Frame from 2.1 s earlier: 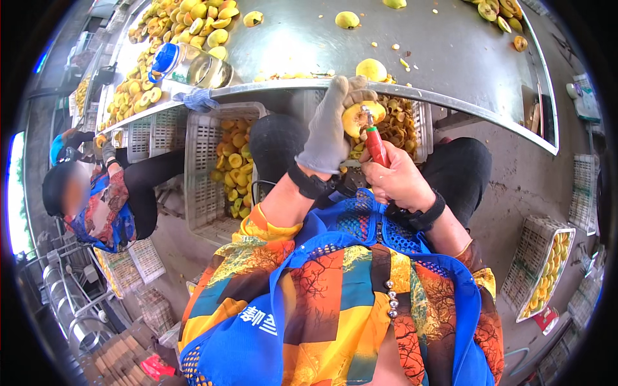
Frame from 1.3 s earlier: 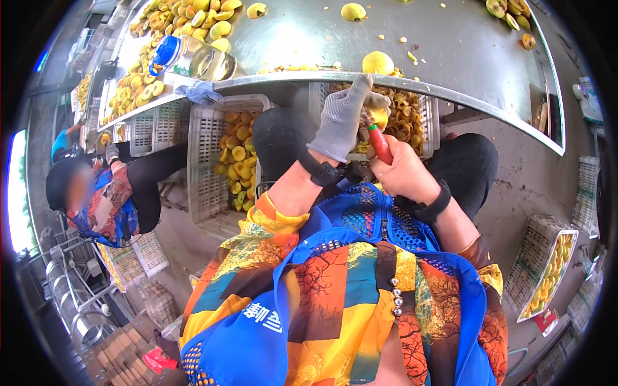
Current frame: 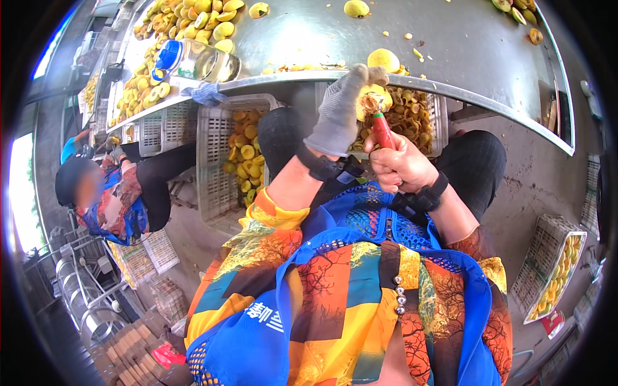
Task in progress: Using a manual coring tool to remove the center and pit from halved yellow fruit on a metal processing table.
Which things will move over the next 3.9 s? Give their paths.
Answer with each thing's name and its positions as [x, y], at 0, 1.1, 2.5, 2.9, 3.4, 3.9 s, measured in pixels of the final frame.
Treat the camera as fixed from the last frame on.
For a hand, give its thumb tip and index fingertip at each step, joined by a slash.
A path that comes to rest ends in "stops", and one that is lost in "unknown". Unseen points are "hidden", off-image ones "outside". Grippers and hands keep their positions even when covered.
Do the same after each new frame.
left hand: [352, 68]/[382, 80] [336, 61]/[386, 72] [366, 79]/[384, 101] [371, 79]/[384, 98] [373, 76]/[383, 94] [363, 81]/[381, 96]
right hand: [373, 160]/[368, 151] [374, 166]/[370, 157] [370, 171]/[365, 163] [369, 165]/[367, 159] [372, 170]/[367, 160] [380, 155]/[380, 148]

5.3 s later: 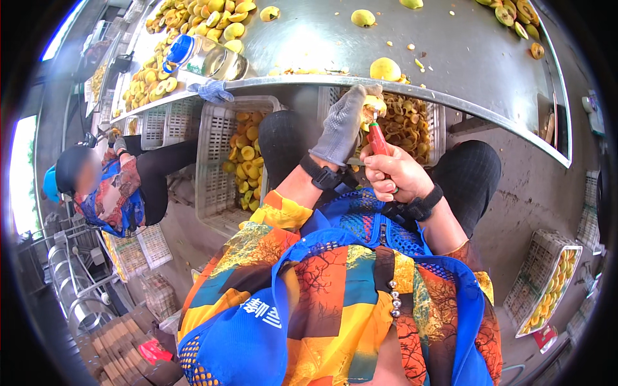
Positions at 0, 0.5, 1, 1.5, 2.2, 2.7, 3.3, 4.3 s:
red-handled coring tool: [377, 138] [382, 137] [409, 115] [407, 119] [396, 149] [402, 145] [406, 130] [417, 142]
yellow peach half: [374, 109] [377, 116] [372, 133] [383, 135] [367, 127] [369, 132] [363, 163] hidden
peach pit scrap: hidden hidden [374, 49] [383, 30] stops
left hand: [353, 88]/[376, 94] [362, 92]/[386, 106] [359, 110]/[378, 127] [378, 127]/[388, 125] [360, 115]/[376, 111] [361, 123]/[377, 122] [360, 152]/[371, 164] [398, 76]/[384, 60]
right hand: [365, 161]/[363, 159] [378, 159]/[372, 155] [389, 128]/[391, 130] [389, 134]/[400, 133] [394, 164]/[398, 152] [422, 152]/[416, 137] [416, 132]/[410, 117] [418, 155]/[425, 144]

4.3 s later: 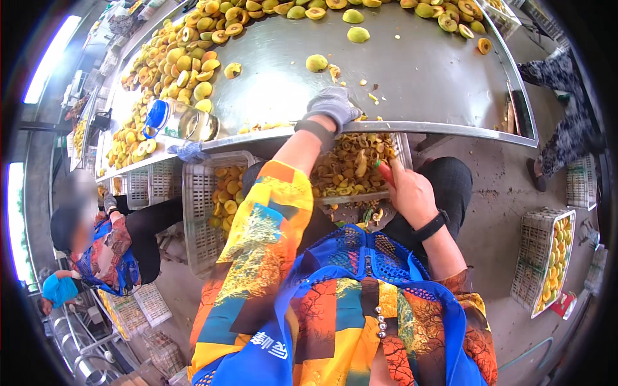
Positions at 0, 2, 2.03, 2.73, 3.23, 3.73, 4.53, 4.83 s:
red-handled coring tool: [384, 171] [352, 179] [343, 183] [359, 180] [360, 169] [361, 179] [362, 148] [353, 162]
yellow peach half: hidden [338, 155] [335, 160] [354, 153] [325, 149] hidden hidden hidden
yellow-green peach half: [317, 64] [317, 64] [317, 64] [317, 64] [317, 64] [317, 64] [325, 115] [336, 137]
left hand: [357, 112]/[343, 99] [335, 148]/[340, 135] [325, 145]/[336, 139] [342, 133]/[350, 136] [304, 121]/[331, 128] [247, 119]/[239, 111] [314, 105]/[330, 94] [310, 116]/[335, 116]
right hand: [388, 182]/[392, 170] [357, 195]/[356, 187] [347, 199]/[346, 190] [352, 208]/[348, 202] [357, 194]/[358, 188] [360, 194]/[370, 185] [356, 161]/[363, 150] [347, 175]/[358, 169]

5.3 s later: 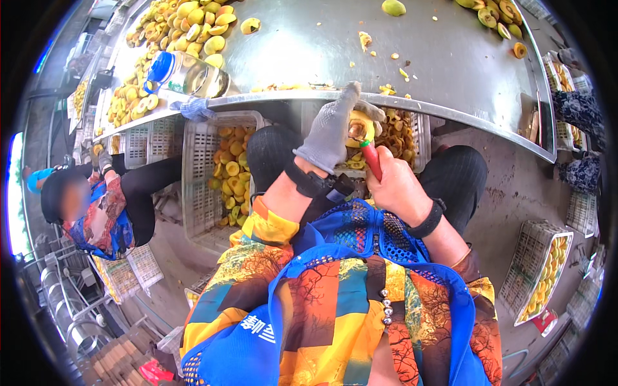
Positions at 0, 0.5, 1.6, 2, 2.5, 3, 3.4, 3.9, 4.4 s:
red-handled coring tool: [371, 158] [375, 160] [362, 166] [376, 167] [397, 163] [415, 168] [445, 140] [482, 96] [476, 111]
left hand: [349, 87]/[371, 116] [361, 99]/[376, 128] [214, 140]/[206, 138] [354, 44]/[357, 33] [366, 47]/[365, 42] [374, 150]/[371, 140] [308, 73]/[301, 66] [231, 17]/[208, 18] [222, 21]/[204, 30]
right hand: [370, 172]/[375, 164] [375, 179]/[374, 172] [369, 177]/[375, 167] [377, 182]/[386, 173] [389, 179]/[399, 169] [398, 180]/[412, 161] [439, 147]/[447, 130] [476, 100]/[485, 86] [470, 114]/[479, 101]

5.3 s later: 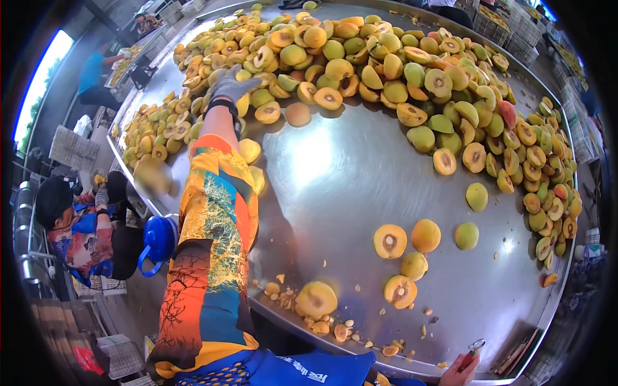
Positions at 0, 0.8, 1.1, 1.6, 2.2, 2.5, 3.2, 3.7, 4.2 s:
red-handled coring tool: [467, 361] [466, 351] [461, 354] [460, 352] [458, 352] [460, 351] [456, 352] [458, 353] [460, 349]
orange peach half: [426, 235] [462, 272] stops
yellow peach half with pit: [400, 291] [411, 311] stops
yellow peach half with pit: [390, 241] [402, 251] [400, 284] stops
large yellow peach half: hidden [402, 195] [414, 244] stops
left hand: [257, 81]/[234, 65] [397, 199]/[396, 173] [359, 79]/[343, 60] [357, 102]/[352, 82] [390, 93]/[383, 86] [420, 189]/[417, 170] [470, 156]/[455, 135] [502, 167]/[495, 137] [501, 247]/[498, 221]

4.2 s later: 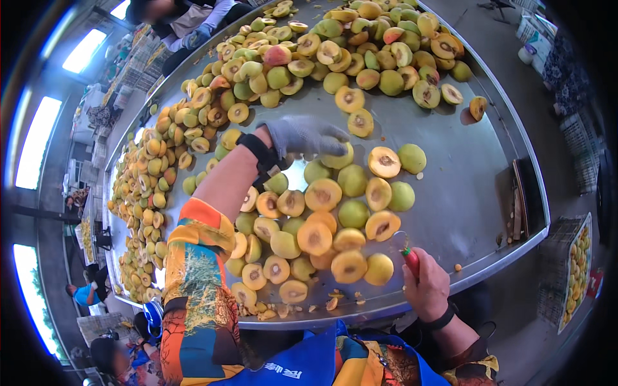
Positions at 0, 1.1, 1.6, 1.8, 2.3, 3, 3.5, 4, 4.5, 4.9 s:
red-handled coring tool: [412, 262] [385, 272] [382, 276] [383, 276] [384, 275] [397, 275] [410, 270] [419, 266] [424, 243] [411, 270]
left hand: [349, 151]/[344, 132] [455, 120]/[453, 89] [486, 134]/[478, 110] [484, 154]/[474, 137] [406, 92]/[380, 71] [362, 111]/[349, 86] [318, 201]/[303, 170] [264, 164]/[262, 148] [265, 233]/[261, 207] [188, 313]/[214, 301]
right hand: [407, 270]/[414, 253] [387, 284]/[395, 266] [385, 287]/[391, 268] [385, 287]/[392, 269] [386, 287]/[392, 267] [394, 285]/[399, 263] [403, 279]/[407, 258] [410, 273]/[418, 254] [414, 254]/[426, 233] [399, 274]/[409, 259]

